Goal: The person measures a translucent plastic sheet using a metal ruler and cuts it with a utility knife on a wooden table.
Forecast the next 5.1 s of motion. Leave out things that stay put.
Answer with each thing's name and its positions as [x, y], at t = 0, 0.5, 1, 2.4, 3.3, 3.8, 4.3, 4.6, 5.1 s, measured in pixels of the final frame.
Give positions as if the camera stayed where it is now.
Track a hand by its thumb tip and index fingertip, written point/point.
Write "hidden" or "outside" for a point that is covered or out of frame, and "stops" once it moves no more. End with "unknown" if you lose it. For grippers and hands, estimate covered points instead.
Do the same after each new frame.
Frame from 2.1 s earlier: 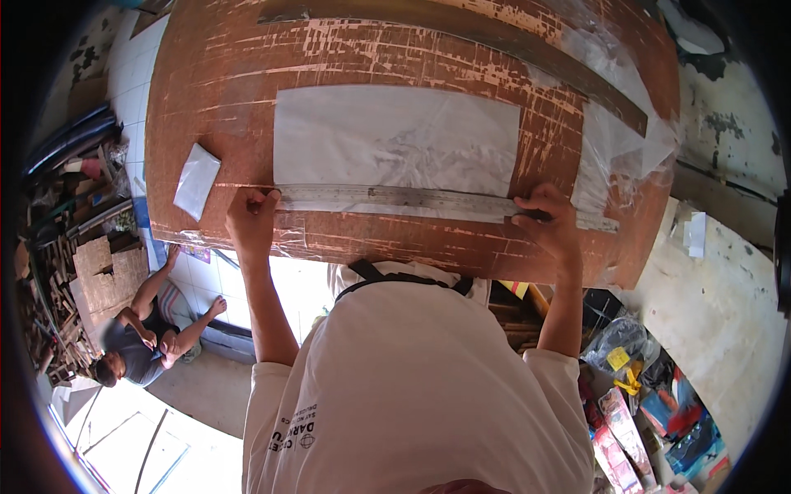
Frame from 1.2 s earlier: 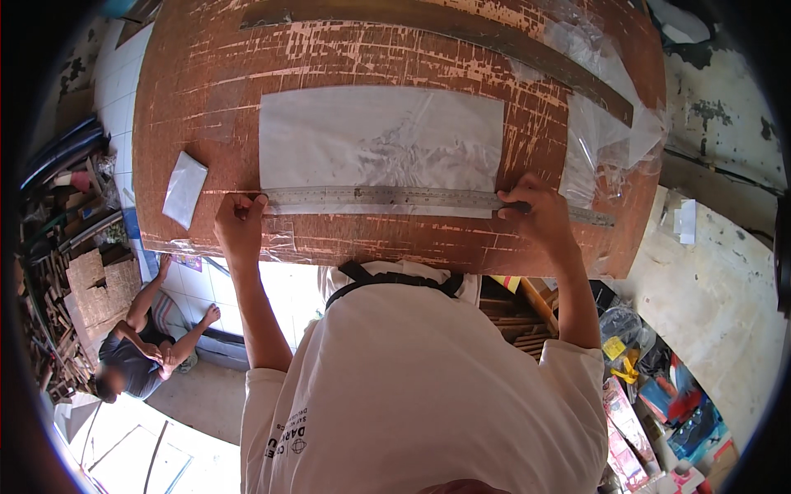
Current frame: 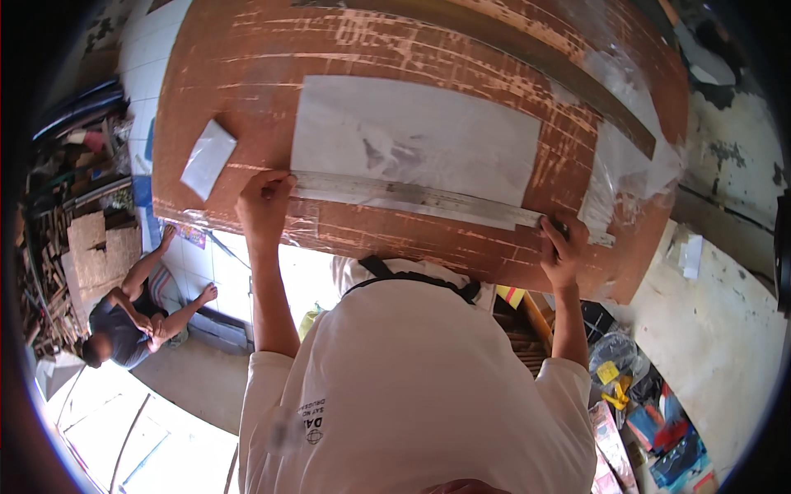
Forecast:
metal ruler: [445, 200] [455, 205] [455, 207] [446, 200] [453, 183] [519, 122] [512, 221] [503, 237] [488, 237]
dark utility knife: [555, 226] [539, 223] [524, 229] hidden [552, 232] [553, 245] [482, 331] [469, 336] [462, 335]
left hand: [288, 179]/[282, 172] [285, 181]/[279, 176] [283, 183]/[277, 179] [290, 177]/[286, 173] [257, 165]/[279, 171] [265, 167]/[270, 167] [475, 154]/[493, 146] [483, 153]/[503, 150] [477, 150]/[496, 143]
right hand: [546, 232]/[545, 220] [534, 244]/[532, 217] [515, 247]/[511, 215] [530, 231]/[524, 216] [549, 227]/[546, 216] [542, 254]/[553, 221] [473, 328]/[499, 306] [462, 336]/[486, 317] [456, 334]/[480, 313]

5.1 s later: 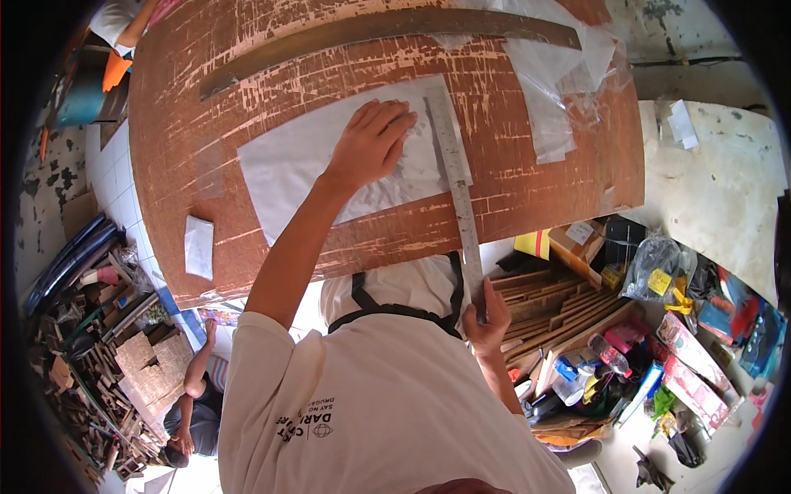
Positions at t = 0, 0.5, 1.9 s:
metal ruler: [462, 204] [448, 204] [537, 133]
dark utility knife: [480, 305] [467, 297] [572, 185]
left hand: [400, 133]/[412, 119] [407, 146]/[428, 130] [405, 137]/[417, 117]
right hand: [475, 306]/[488, 278] [465, 299]/[469, 272] [556, 179]/[568, 160]

